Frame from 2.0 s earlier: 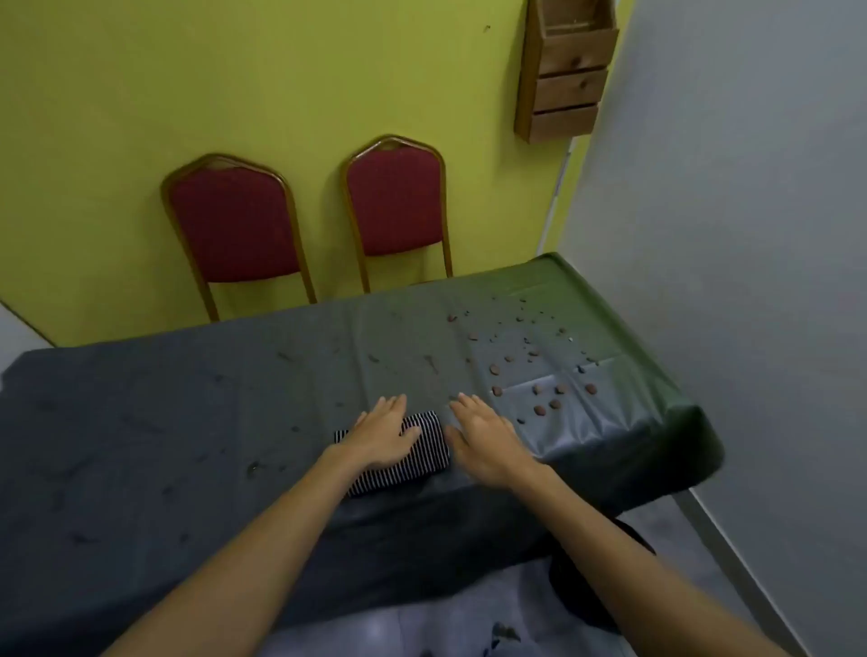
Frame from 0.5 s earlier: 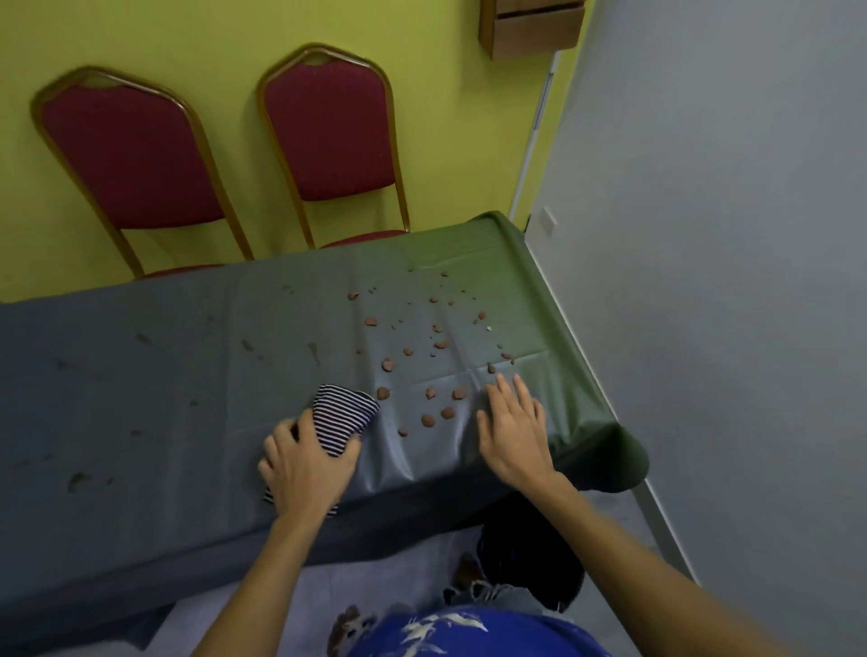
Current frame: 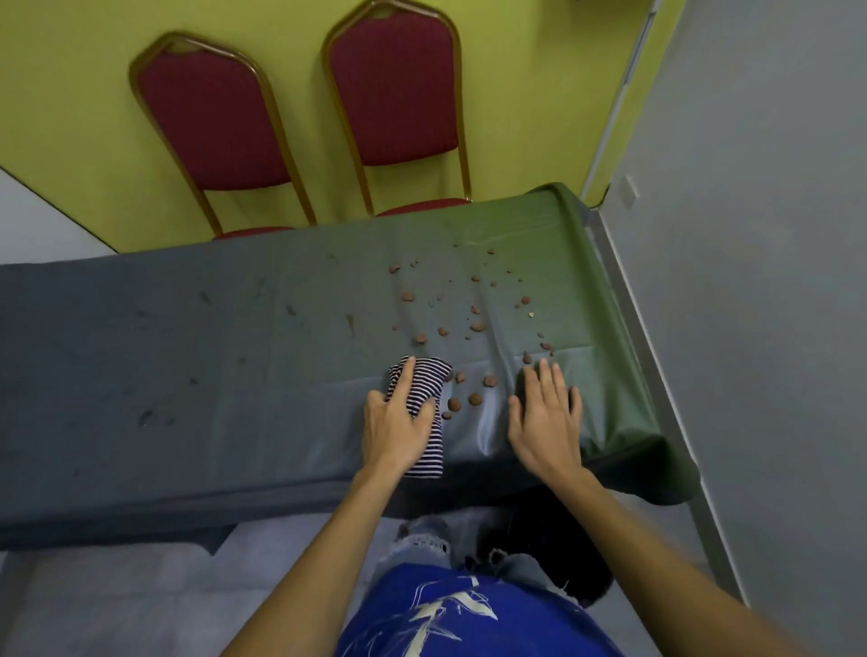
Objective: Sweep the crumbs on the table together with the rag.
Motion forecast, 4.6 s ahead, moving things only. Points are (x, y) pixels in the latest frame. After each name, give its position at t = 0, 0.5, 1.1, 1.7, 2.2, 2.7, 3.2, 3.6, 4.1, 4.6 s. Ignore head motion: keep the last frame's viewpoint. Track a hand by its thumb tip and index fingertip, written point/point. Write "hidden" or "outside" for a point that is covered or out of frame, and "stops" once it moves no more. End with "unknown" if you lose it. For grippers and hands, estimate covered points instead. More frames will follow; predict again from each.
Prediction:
striped rag: (419, 416) (363, 375) (366, 345) (411, 345) (394, 328) (359, 263) (432, 304) (404, 272) (414, 236) (461, 275)
brown crumbs: (470, 345) (464, 335) (457, 329) (467, 338) stops
left hand: (429, 396)/(405, 353) (384, 358)/(351, 328) (373, 329)/(357, 296) (419, 329)/(416, 293) (409, 320)/(411, 283) (371, 251)/(362, 224) (442, 297)/(444, 259) (419, 265)/(413, 232) (428, 227)/(423, 195) (472, 271)/(486, 234)
right hand: (517, 396)/(530, 368) (490, 389)/(502, 363) (462, 375)/(478, 347) (464, 377)/(478, 350) (458, 372)/(477, 350) (461, 377)/(480, 353) (469, 371)/(484, 352) (471, 377)/(484, 360) (477, 370)/(481, 354) (479, 382)/(481, 357)

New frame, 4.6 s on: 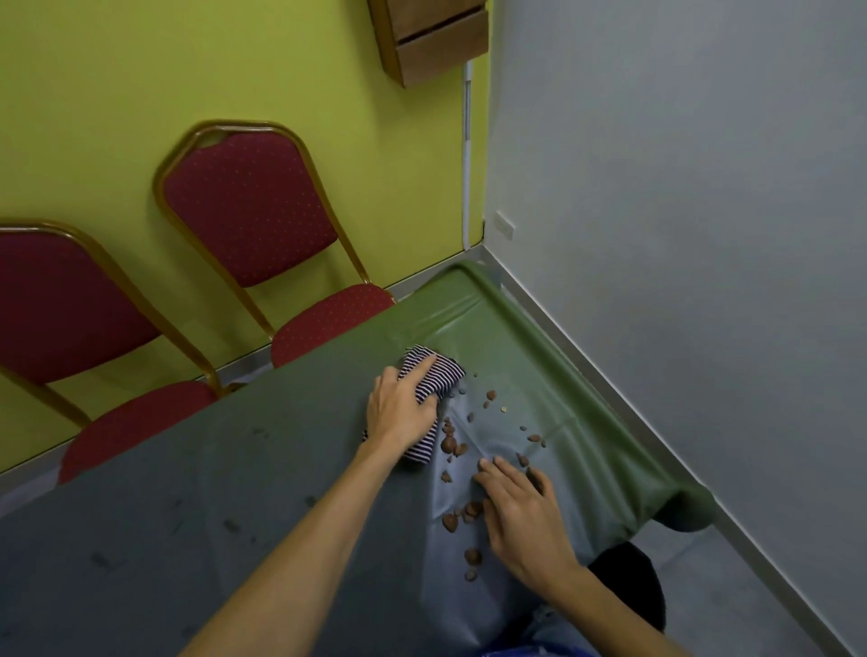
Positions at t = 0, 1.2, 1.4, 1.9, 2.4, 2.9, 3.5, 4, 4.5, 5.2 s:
striped rag: (421, 402) (485, 405) (507, 393) (531, 430) (524, 433) (518, 441) (486, 433) (454, 473) (469, 500) (476, 510)
brown crumbs: (461, 467) (486, 510) (492, 498) (486, 511) (487, 516) (491, 514) (491, 517) (488, 511) (500, 525) (510, 535)
left hand: (431, 392)/(428, 347) (493, 417)/(529, 381) (514, 408)/(552, 371) (532, 443)/(583, 424) (521, 443)/(575, 426) (516, 451)/(573, 433) (478, 446)/(530, 422) (465, 473)/(495, 430) (487, 496)/(502, 444) (497, 511)/(518, 461)
right hand: (490, 513)/(479, 481) (569, 508)/(575, 469) (570, 511)/(577, 471) (578, 536)/(587, 497) (566, 521)/(601, 471) (568, 534)/(596, 466) (574, 538)/(621, 473) (535, 558)/(576, 472) (515, 567)/(568, 484) (513, 567)/(567, 485)

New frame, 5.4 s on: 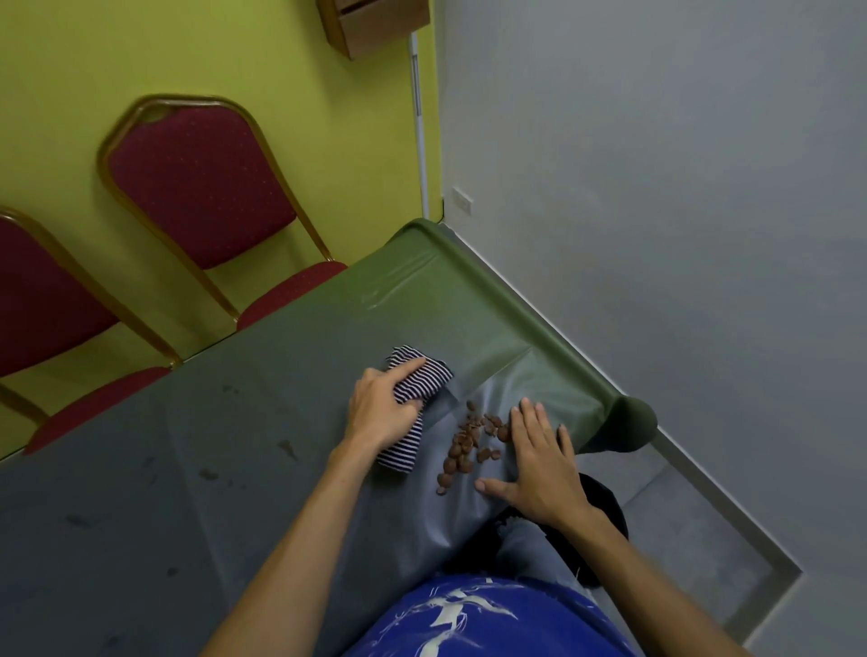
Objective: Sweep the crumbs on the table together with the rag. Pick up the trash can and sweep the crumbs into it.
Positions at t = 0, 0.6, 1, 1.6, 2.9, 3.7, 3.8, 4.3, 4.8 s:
striped rag: (405, 405) (401, 419) (378, 417) (371, 429) stops
trash can with black liner: (592, 517) (592, 517) (592, 517) (592, 517) (592, 517) (592, 517) (592, 517) (575, 525) (602, 561)
left hand: (419, 403)/(422, 357) (418, 424)/(429, 378) (396, 418)/(393, 372) (394, 420)/(373, 376) (605, 619)/(598, 564) (556, 565)/(565, 548) (548, 550)/(556, 531) (533, 521)/(538, 494) (537, 551)/(553, 514)
right hand: (475, 474)/(519, 401) (475, 476)/(518, 403) (483, 479)/(519, 405) (481, 476)/(518, 404) (645, 623)/(652, 571) (635, 581)/(651, 565) (626, 571)/(641, 557) (604, 556)/(621, 540) (640, 615)/(657, 572)

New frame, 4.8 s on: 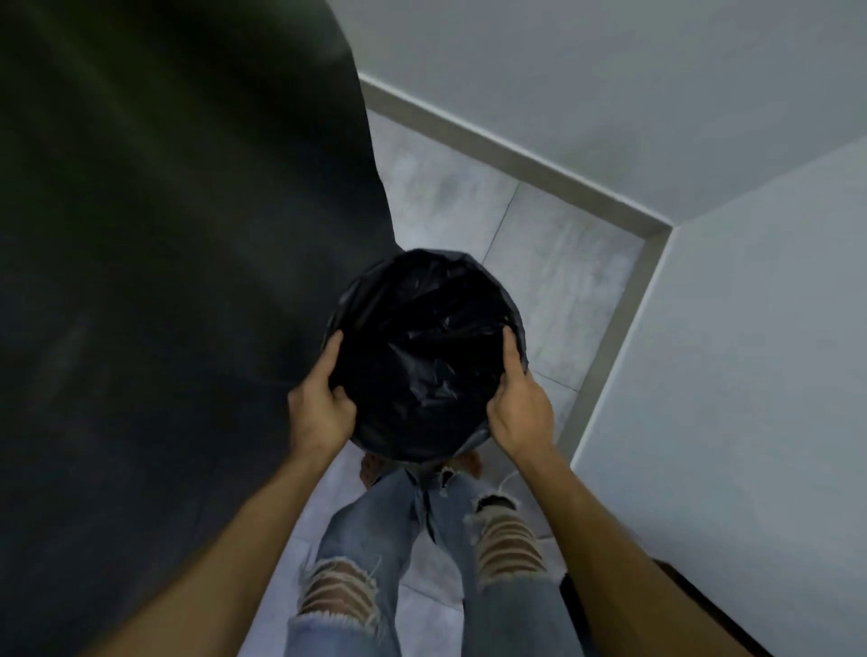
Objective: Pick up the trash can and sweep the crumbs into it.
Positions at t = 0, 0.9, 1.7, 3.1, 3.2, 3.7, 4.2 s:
trash can with black liner: (425, 355) (100, 656) outside outside outside outside outside
left hand: (332, 395)/(335, 330) outside outside unknown
right hand: (500, 390)/(507, 325) outside/(391, 392) outside/(241, 494) outside/(250, 375) outside/(264, 366) outside/(247, 317) outside/(226, 326)

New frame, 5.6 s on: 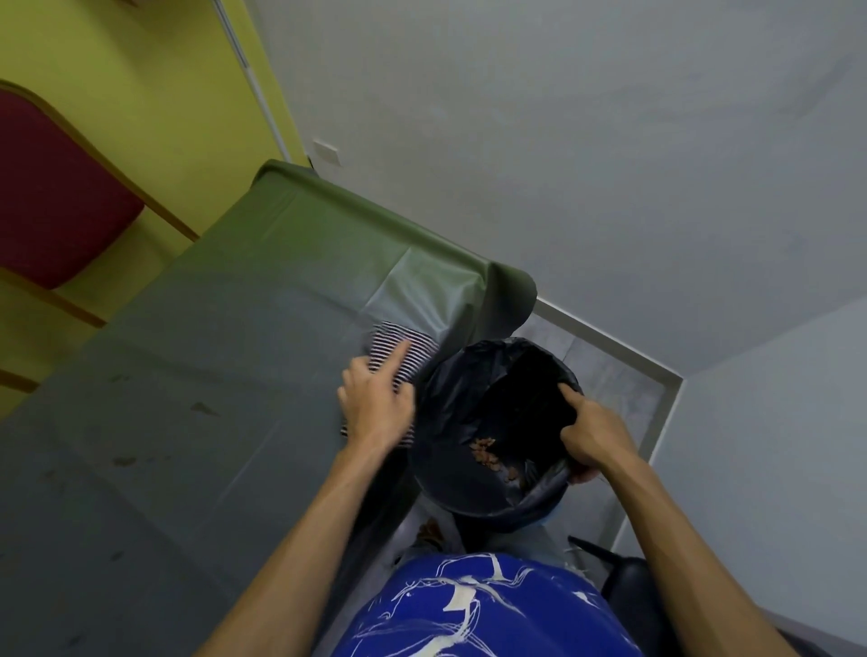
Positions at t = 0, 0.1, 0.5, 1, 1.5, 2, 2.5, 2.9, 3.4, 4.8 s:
striped rag: (387, 383) (444, 405) (340, 362) (423, 397) (438, 419) (339, 371) stops
trash can with black liner: (496, 432) (500, 431) (494, 431) (497, 432) (499, 440) (491, 445) (522, 447) (544, 421) (545, 406) (510, 421)
brown crumbs: (493, 459) (495, 458) (492, 457) (496, 457) (491, 469) (489, 474) (505, 472) (533, 439) (532, 408) (502, 416)
left hand: (403, 385)/(404, 338) (449, 408)/(464, 360) (354, 357)/(346, 315) (422, 394)/(437, 351) (436, 413)/(457, 373) (361, 376)/(348, 330) (445, 429)/(448, 389) (475, 429)/(464, 385) (490, 422)/(486, 368) (484, 445)/(472, 414)
right hand: (580, 429)/(562, 376) (578, 427)/(562, 374) (578, 429)/(563, 375) (579, 431)/(563, 375) (578, 441)/(565, 386) (581, 458)/(569, 401) (619, 477)/(599, 415) (644, 436)/(624, 381) (616, 413)/(604, 370) (550, 422)/(554, 398)

